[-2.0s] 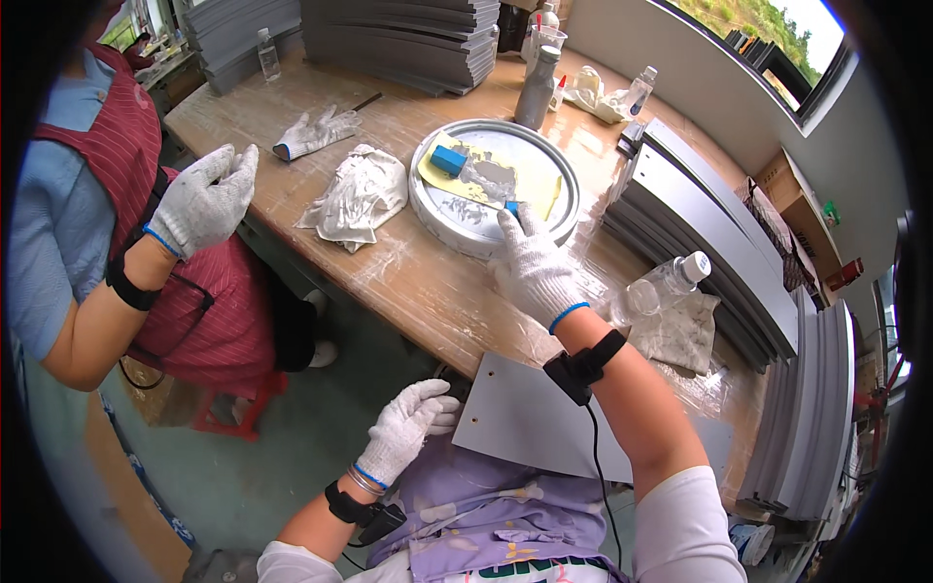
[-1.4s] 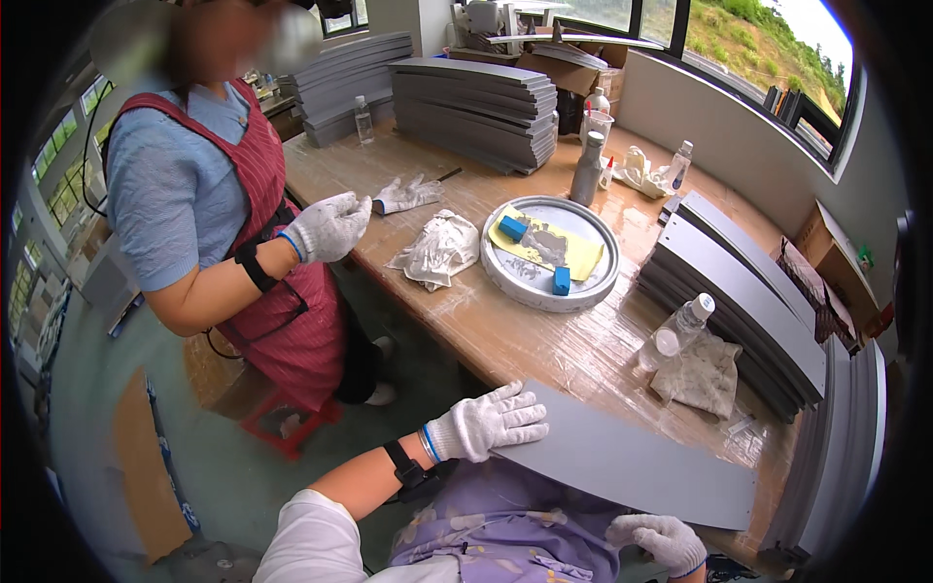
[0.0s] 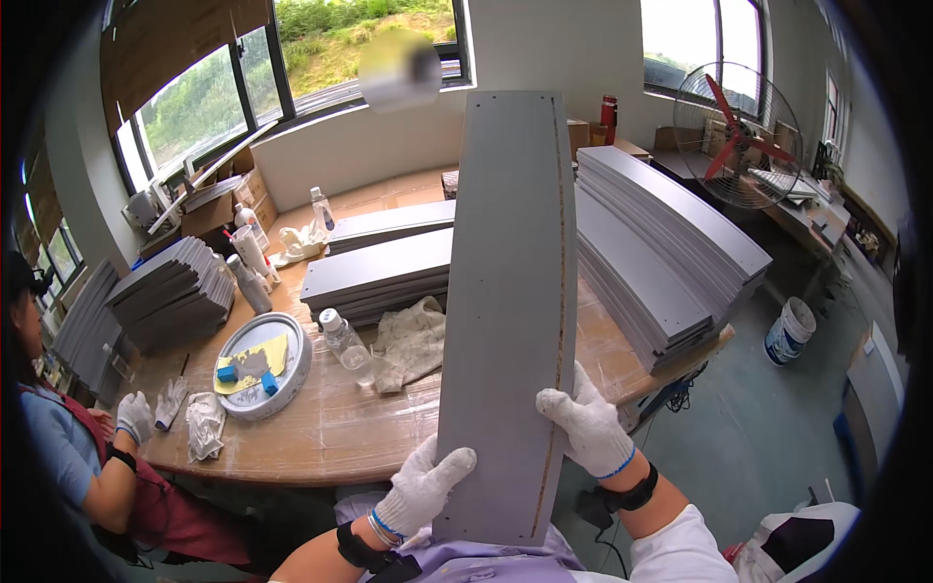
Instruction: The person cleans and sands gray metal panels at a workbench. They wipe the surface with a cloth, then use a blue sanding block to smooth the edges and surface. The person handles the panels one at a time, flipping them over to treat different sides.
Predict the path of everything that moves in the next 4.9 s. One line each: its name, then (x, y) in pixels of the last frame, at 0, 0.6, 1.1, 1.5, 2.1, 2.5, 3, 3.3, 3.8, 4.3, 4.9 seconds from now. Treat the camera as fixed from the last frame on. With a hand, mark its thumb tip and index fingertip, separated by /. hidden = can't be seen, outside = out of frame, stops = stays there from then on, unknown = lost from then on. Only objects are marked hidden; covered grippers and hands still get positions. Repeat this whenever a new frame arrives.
long gray panel: (510, 299) (604, 272) (618, 249) stops
long gray panel: (401, 264) (401, 264) (401, 264) (401, 264) (401, 264) (426, 260) (397, 251) (399, 314) (453, 430) (445, 439) (459, 433)
stained off-white cloth: (410, 344) (410, 344) (410, 344) (410, 344) (410, 344) (410, 344) (410, 344) (410, 344) (410, 344) (441, 318) (350, 471)
left hand: (470, 451)/(474, 431) (602, 353)/(595, 362) (473, 438)/(469, 433) (418, 451)/(420, 444) (277, 352)/(280, 349) (317, 295)/(309, 298) (255, 268)/(264, 267) (233, 371)/(231, 345) (326, 474)/(327, 457) (330, 487)/(322, 470) (299, 493)/(327, 478)
right hand: (542, 390)/(538, 360) (668, 366)/(665, 352) (691, 291)/(688, 288) (654, 319)/(668, 289) (576, 268)/(584, 258) (564, 240)/(575, 246) (548, 248)/(546, 253) (586, 272)/(580, 276) (514, 338)/(519, 313) (472, 305)/(472, 295) (340, 473)/(326, 437)

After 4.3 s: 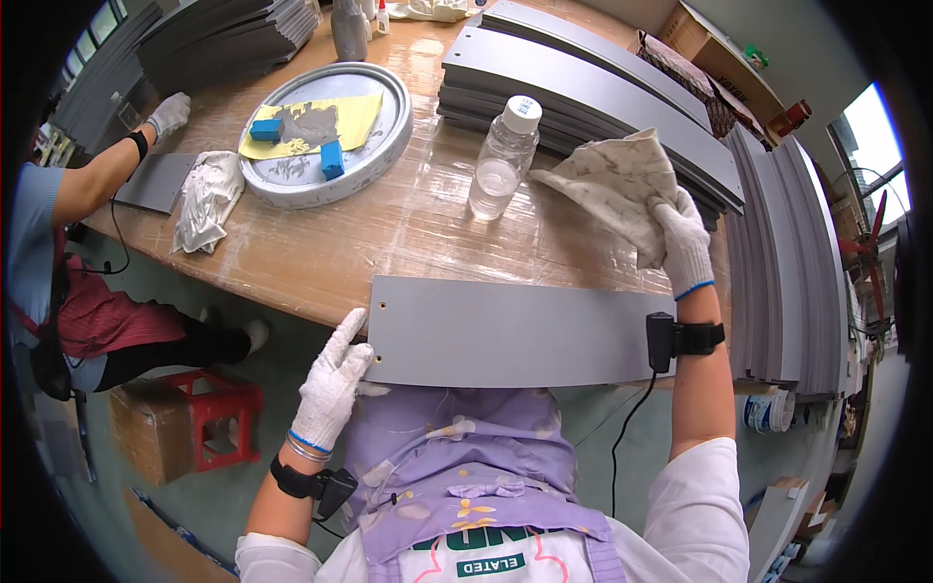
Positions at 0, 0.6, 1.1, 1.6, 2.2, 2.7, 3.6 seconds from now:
long gray panel: (542, 334) (557, 331) (542, 327) (535, 334) (544, 331) (540, 331) (526, 323)
stained off-white cloth: (620, 189) (406, 335) (612, 332) (553, 332) (607, 327) (554, 330) (553, 327)
left hand: (368, 348)/(357, 311) (313, 337)/(360, 323) (328, 338)/(384, 335) (339, 350)/(360, 345) (355, 353)/(365, 346) (361, 353)/(373, 348) (387, 343)/(398, 338)
right hand: (655, 197)/(652, 184) (392, 334)/(392, 275) (615, 317)/(639, 287) (536, 326)/(541, 304) (593, 307)/(602, 291) (546, 310)/(555, 292) (555, 311)/(559, 291)

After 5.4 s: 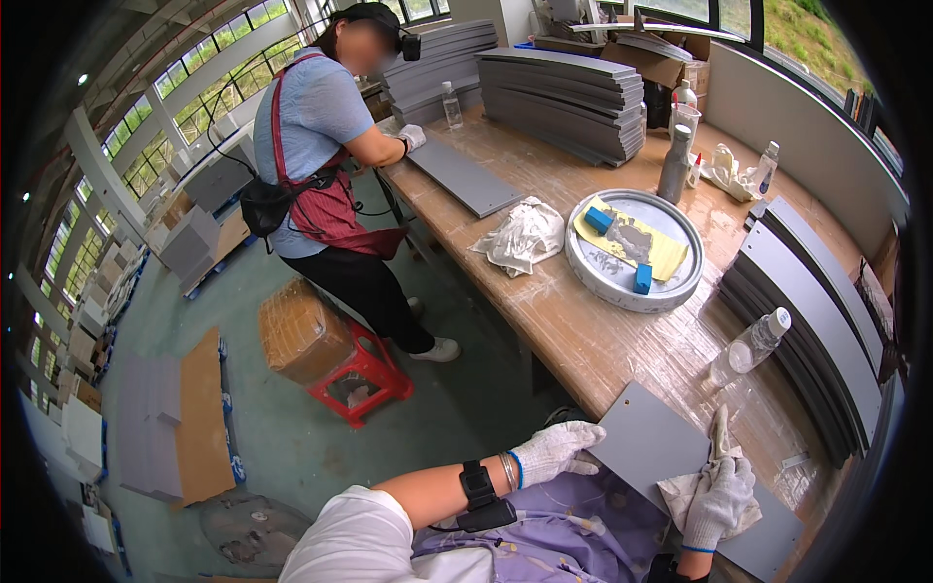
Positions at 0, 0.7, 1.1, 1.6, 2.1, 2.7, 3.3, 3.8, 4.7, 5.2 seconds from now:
long gray panel: (692, 474) (693, 474) (692, 475) (691, 476) (687, 475) (704, 491) (699, 489) stops
stained off-white cloth: (709, 484) (709, 484) (708, 484) (707, 485) (701, 482) (751, 535) (760, 570) (752, 578) stops
left hand: (593, 433)/(601, 434) (593, 434)/(602, 434) (593, 432)/(602, 433) (593, 433)/(601, 434) (592, 435)/(600, 435) (582, 423)/(586, 424) (578, 411)/(587, 416) stops
right hand: (713, 478)/(728, 455) (710, 480)/(727, 457) (710, 479)/(726, 457) (709, 480)/(726, 457) (701, 477)/(720, 451) (756, 524)/(773, 505) (767, 562)/(782, 549) (748, 554)/(753, 557) stops

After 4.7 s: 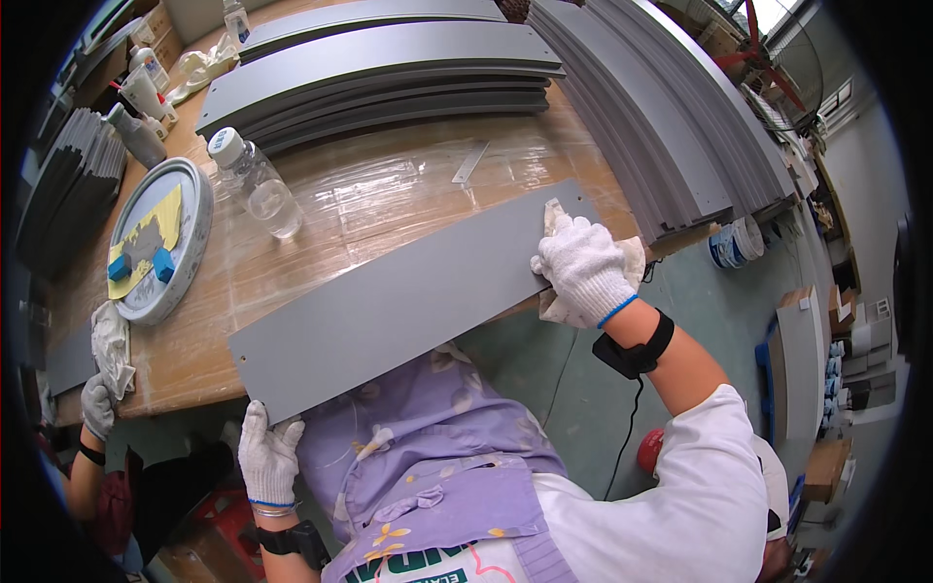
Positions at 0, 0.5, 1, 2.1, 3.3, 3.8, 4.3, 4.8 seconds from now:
stained off-white cloth: (586, 267) (585, 264) (585, 263) (597, 248) (536, 302) (538, 298) (538, 288) (468, 313)
right hand: (544, 259)/(558, 255) (546, 255)/(561, 250) (542, 258)/(556, 252) (576, 231)/(584, 218) (497, 301)/(511, 287) (497, 293)/(510, 282) (507, 275)/(517, 265) (435, 300)/(429, 280)

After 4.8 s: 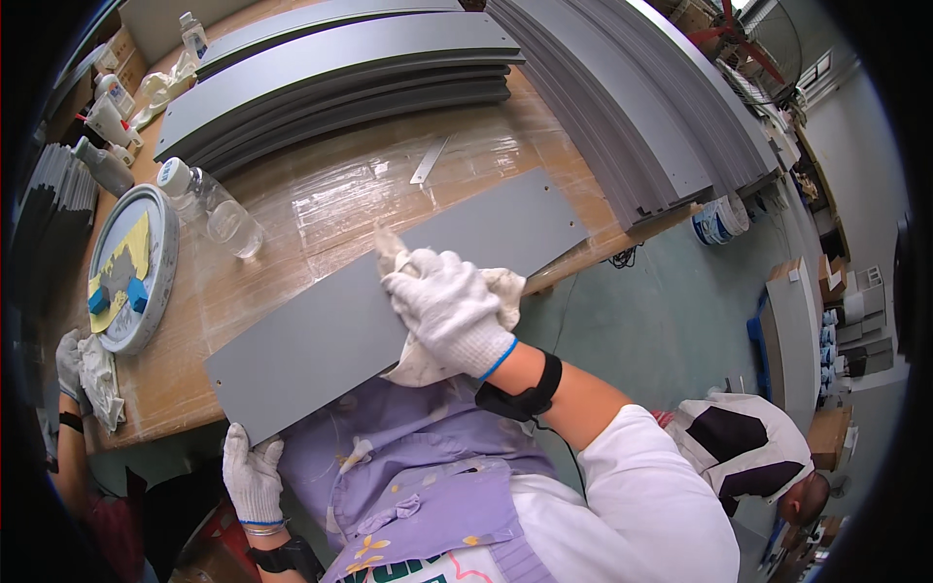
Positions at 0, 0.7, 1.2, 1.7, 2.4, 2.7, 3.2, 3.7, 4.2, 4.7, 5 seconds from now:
long gray panel: (391, 303) (411, 290) (409, 289) (408, 289) (411, 290) (411, 290) (412, 290) (417, 279) (340, 327) stops
stained off-white cloth: (442, 318) (577, 229) (579, 231) (578, 225) (579, 226) (579, 227) (579, 230) (533, 243) (525, 230) (341, 439) (446, 303)
right hand: (407, 306)/(399, 285) (555, 199)/(559, 192) (549, 207)/(559, 194) (550, 200)/(560, 186) (549, 199)/(558, 186) (549, 204)/(555, 184) (548, 205)/(555, 187) (498, 210)/(500, 190) (504, 222)/(525, 178) (330, 503)/(318, 497) (433, 267)/(414, 241)

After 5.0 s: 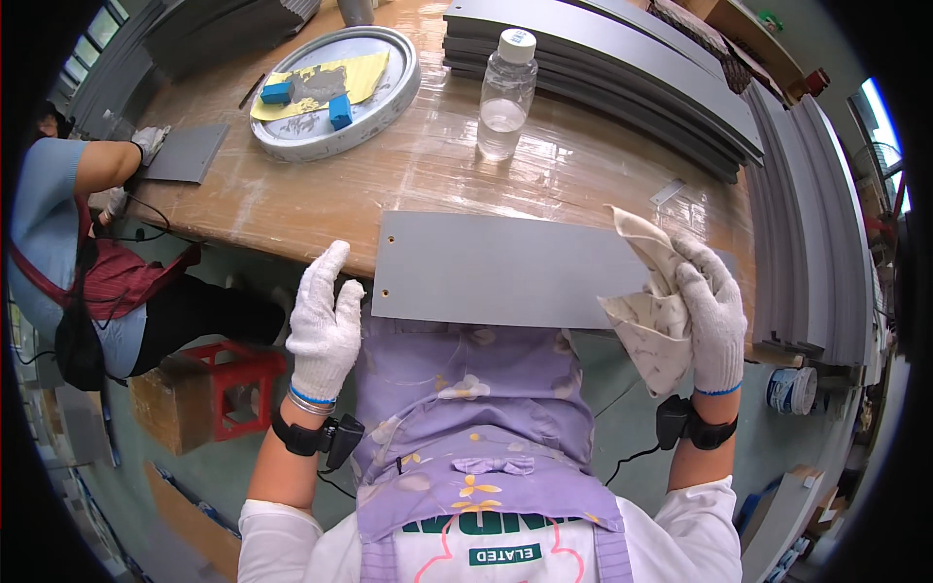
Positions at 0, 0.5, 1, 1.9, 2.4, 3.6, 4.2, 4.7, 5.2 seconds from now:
long gray panel: (569, 274) (631, 262) (662, 216) (575, 293) (575, 288) (574, 271) stops
stained off-white cloth: (656, 306) (608, 280) (690, 202) (763, 266) (480, 272) (746, 284) stops
clear bottle with white cap: (506, 98) (506, 98) (506, 98) (506, 98) (506, 98) (505, 94) (581, 258) (638, 275) (617, 209)
left hand: (367, 291)/(343, 248) (418, 303)/(437, 268) (427, 194)/(420, 169) (386, 260)/(399, 261) (345, 252)/(410, 242) (512, 106)/(470, 51) (545, 264)/(594, 236) (622, 283)/(663, 267) (558, 228)/(610, 166)
right hand: (668, 274)/(659, 245) (517, 291)/(512, 243) (612, 190)/(620, 171) (789, 249)/(777, 239) (400, 312)/(403, 259) (738, 284)/(750, 265) (737, 284)/(750, 266) (736, 283)/(748, 265) (741, 285)/(756, 268)

